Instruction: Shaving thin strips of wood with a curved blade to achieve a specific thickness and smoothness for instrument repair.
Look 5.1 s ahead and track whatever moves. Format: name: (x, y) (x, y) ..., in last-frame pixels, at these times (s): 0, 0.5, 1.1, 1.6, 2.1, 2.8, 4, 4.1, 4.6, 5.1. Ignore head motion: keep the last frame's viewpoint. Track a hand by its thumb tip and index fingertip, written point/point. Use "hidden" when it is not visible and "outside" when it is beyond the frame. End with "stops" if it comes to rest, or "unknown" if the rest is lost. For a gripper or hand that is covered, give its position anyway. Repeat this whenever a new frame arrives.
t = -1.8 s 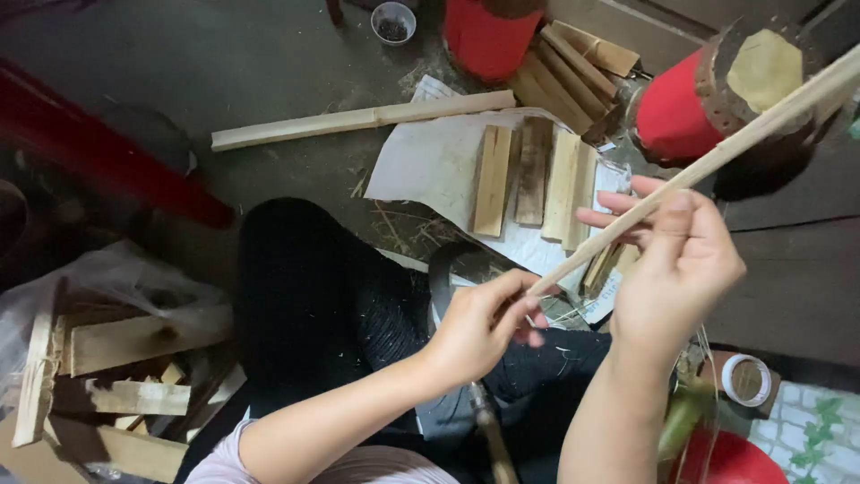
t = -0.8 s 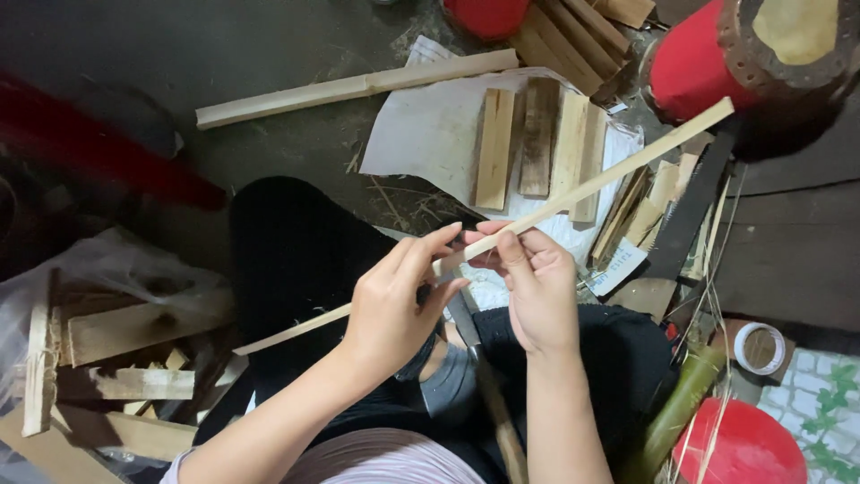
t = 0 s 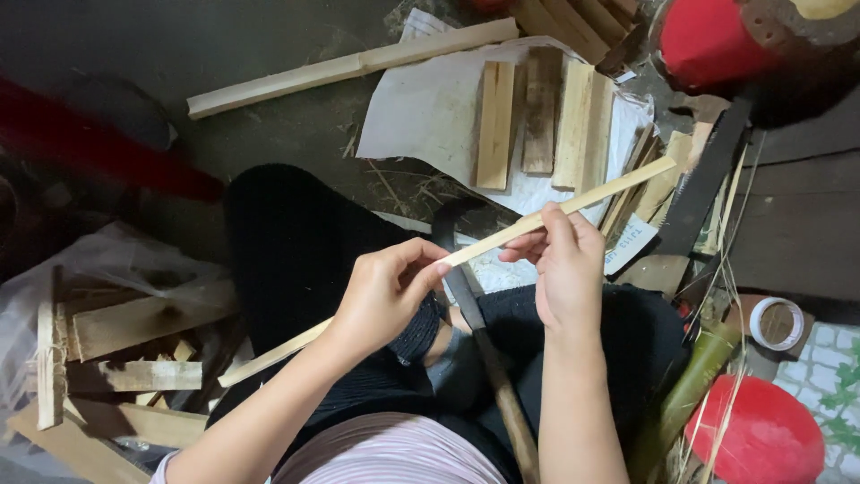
thin pale bamboo strip: (450, 261) (439, 234) (369, 118) outside (467, 42) (515, 92) (664, 156) (675, 163) (699, 173) outside
curved sickle knife with wooden handle: (477, 327) (477, 327) (460, 295) (495, 270) (585, 273) (673, 318) outside outside outside hidden
left hand: (445, 268)/(451, 261) (415, 251)/(424, 246) (369, 131)/(389, 127) (409, 33)/outside (477, 135)/(479, 123) (531, 72)/outside (647, 186)/(647, 168) (671, 189)/(649, 171) (686, 200)/(677, 181) (716, 178)/outside
right hand: (553, 208)/(538, 223) (492, 253)/(487, 239) (448, 315)/(467, 301) (495, 295)/(485, 300) (564, 293)/(551, 249) (624, 317)/(617, 255) (727, 399)/(721, 368) (729, 408)/(728, 372) (750, 424)/(755, 388) outside

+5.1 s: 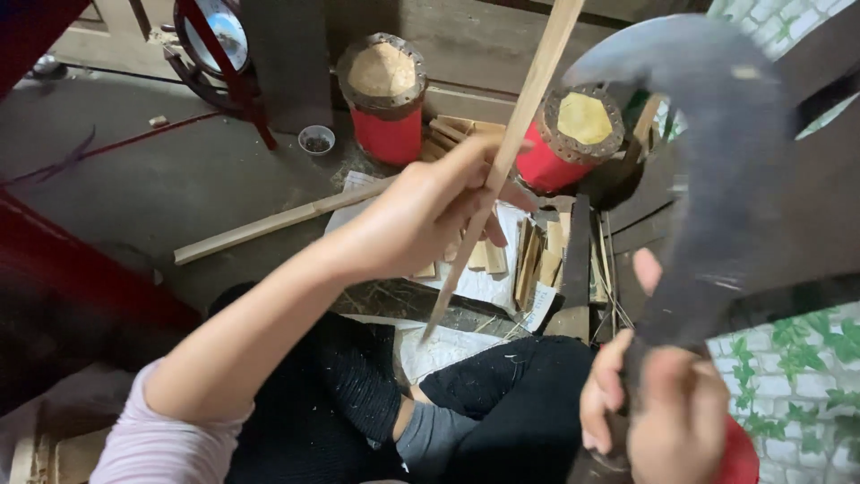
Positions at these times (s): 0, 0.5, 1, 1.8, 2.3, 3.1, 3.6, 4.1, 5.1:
thin pale bamboo strip: (503, 164) (396, 358) (378, 384) (373, 359) (385, 371) (360, 406) outside (330, 387) (388, 401)
curved sickle knife with wooden handle: (692, 269) (542, 309) (478, 336) (406, 388) (381, 438) (351, 464) (415, 415) (480, 371) (361, 468)
left hand: (476, 204)/(522, 149) (465, 304)/(459, 290) (386, 385)/(389, 401) (365, 364)/(379, 375) (340, 408)/(345, 404) (320, 442)/(325, 443) outside (321, 390)/(344, 382) (324, 436)/(320, 436)
right hand: (674, 351)/(651, 259) (579, 311)/(509, 287) (508, 315)/(455, 311) (413, 388)/(376, 381) outside/(396, 436) outside/(370, 460) (414, 464)/(422, 435) (471, 424)/(460, 399) outside

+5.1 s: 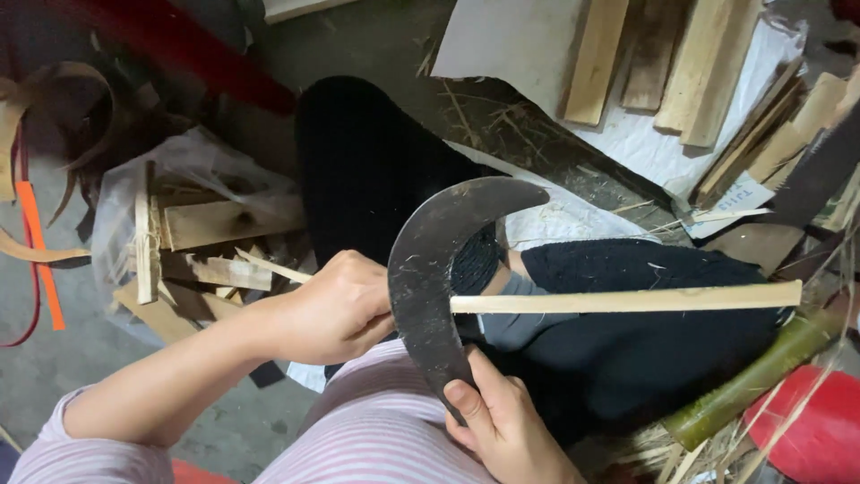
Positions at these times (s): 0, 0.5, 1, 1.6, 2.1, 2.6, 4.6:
thin pale bamboo strip: (484, 304) (374, 321) (436, 266) (496, 285) (465, 309) (418, 245) (481, 228)
curved sickle knife with wooden handle: (433, 343) (686, 315) (473, 321) (446, 326) (429, 342) (689, 331) (630, 330)
left hand: (399, 316)/(394, 320) (342, 341)/(347, 344) (441, 273)/(450, 277) (419, 299)/(414, 302) (401, 325)/(398, 325) (417, 247)/(439, 239) (475, 233)/(484, 252)
right hand: (450, 382)/(429, 359) (668, 366)/(674, 368) (481, 366)/(459, 353) (462, 368)/(440, 358) (454, 385)/(438, 356) (669, 391)/(661, 373) (617, 401)/(590, 384)

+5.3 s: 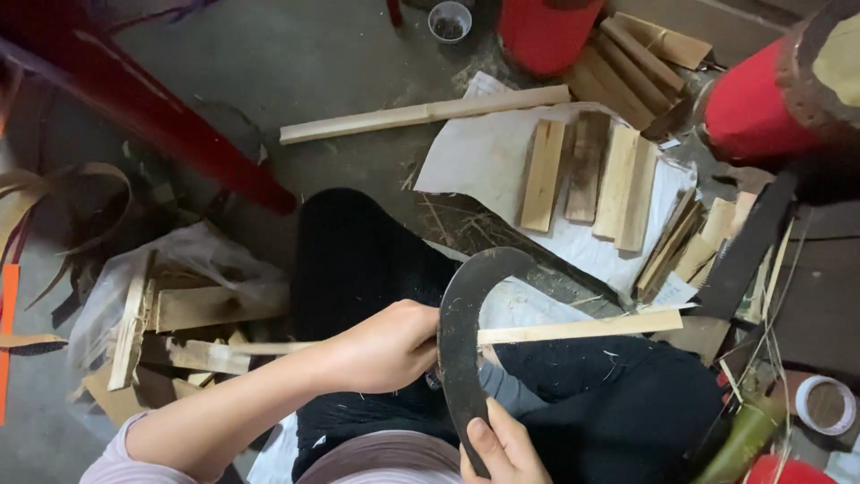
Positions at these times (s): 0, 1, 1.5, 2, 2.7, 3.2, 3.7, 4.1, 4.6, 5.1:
thin pale bamboo strip: (437, 340) (452, 374) (385, 392) (451, 314) (428, 336) (420, 353) (389, 320) (425, 330) (434, 344) (442, 377)
curved sickle knife with wooden handle: (461, 383) (426, 413) (498, 373) (677, 450) (457, 393) (434, 406) (623, 384) (452, 399) (440, 398) (407, 432)
left hand: (442, 355)/(451, 368) (399, 386)/(394, 385) (369, 410)/(360, 419) (479, 322)/(477, 320) (435, 350)/(446, 352) (419, 372)/(423, 372) (397, 323)/(397, 341) (444, 333)/(463, 340) (426, 357)/(422, 368) (399, 387)/(395, 389)
right hand: (477, 420)/(451, 401) (445, 456)/(424, 443) (496, 465)/(493, 450) outside (470, 429)/(440, 415) (456, 449)/(429, 438) (620, 427)/(587, 424) (469, 444)/(441, 422) (457, 440)/(428, 425) (447, 472)/(435, 448)

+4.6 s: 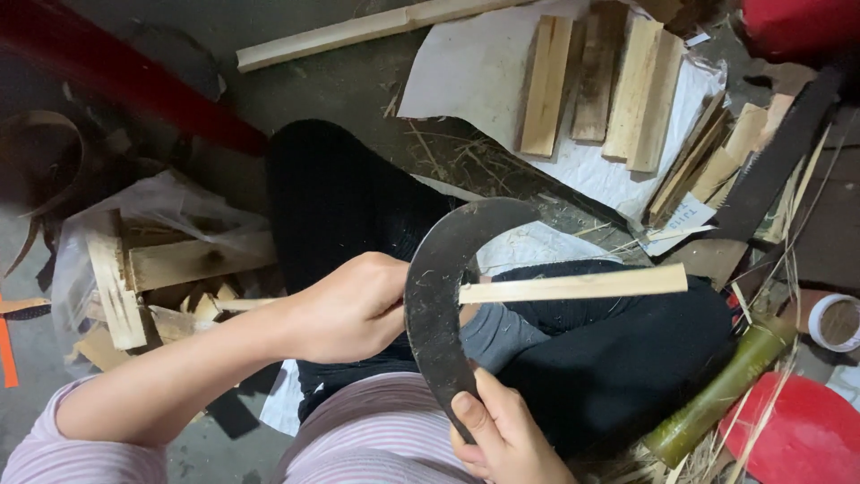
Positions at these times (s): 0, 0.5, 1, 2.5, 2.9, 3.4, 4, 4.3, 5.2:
thin pale bamboo strip: (423, 297) (434, 331) (431, 267) (375, 320) (364, 301) (413, 286) (415, 291) (415, 294) (380, 288)
curved sickle knife with wooden handle: (438, 350) (409, 381) (736, 391) (415, 362) (702, 356) (510, 343) (466, 343) (464, 351) (750, 383)
left hand: (416, 311)/(411, 323) (388, 344)/(382, 347) (457, 270)/(466, 258) (390, 336)/(408, 335) (405, 296)/(420, 292) (474, 289)/(502, 296) (452, 307)/(460, 316) (441, 319)/(457, 319) (473, 294)/(482, 296)
right hand: (456, 392)/(428, 376) (450, 420)/(439, 395) (719, 424)/(679, 417) (465, 387)/(444, 386) (700, 383)/(662, 376) (519, 399)/(490, 361) (484, 393)/(450, 369) (486, 397)/(452, 376) (741, 422)/(690, 402)

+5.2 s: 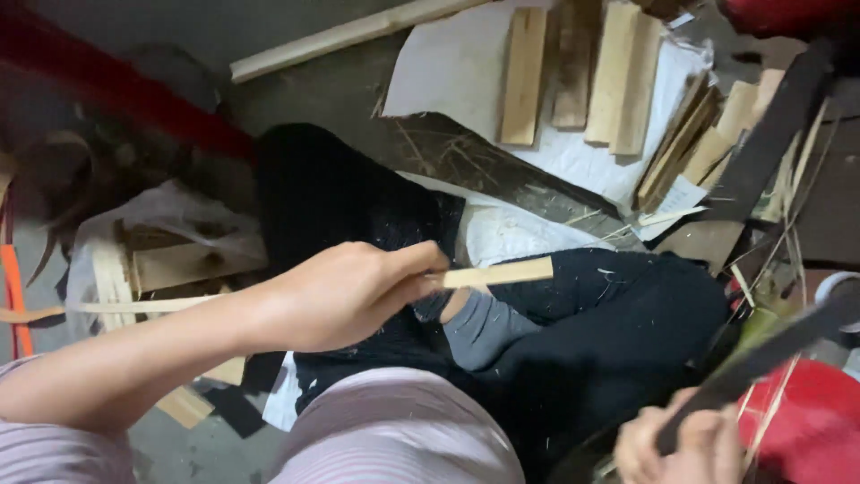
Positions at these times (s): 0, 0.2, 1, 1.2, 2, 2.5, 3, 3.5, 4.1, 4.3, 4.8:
thin pale bamboo strip: (329, 292) (346, 296) (332, 300) (332, 312) (336, 305) (329, 302) (281, 298) (321, 303) (314, 324) (318, 294) (326, 296)
curved sickle knife with wooden handle: (736, 376) (605, 360) (449, 350) (437, 362) (466, 339) (447, 352) (651, 348) (451, 343) (615, 297) (698, 348) (466, 347)
left hand: (423, 294)/(434, 295) (444, 288)/(450, 285) (410, 323)/(425, 321) (406, 337)/(429, 337) (427, 311)/(473, 295) (407, 326)/(440, 315) (426, 290)/(432, 287) (421, 309)/(442, 304) (409, 352)/(404, 354) (438, 310)/(444, 319) (432, 311)/(463, 304)
right hand: (731, 419)/(675, 399) (594, 423)/(557, 403) (464, 396)/(435, 385) (464, 413)/(444, 387) (482, 383)/(449, 365) (469, 396)/(438, 387) (640, 392)/(606, 378) (468, 386)/(440, 388) (576, 363)/(564, 372) (692, 398)/(657, 379) (486, 398)/(453, 372)

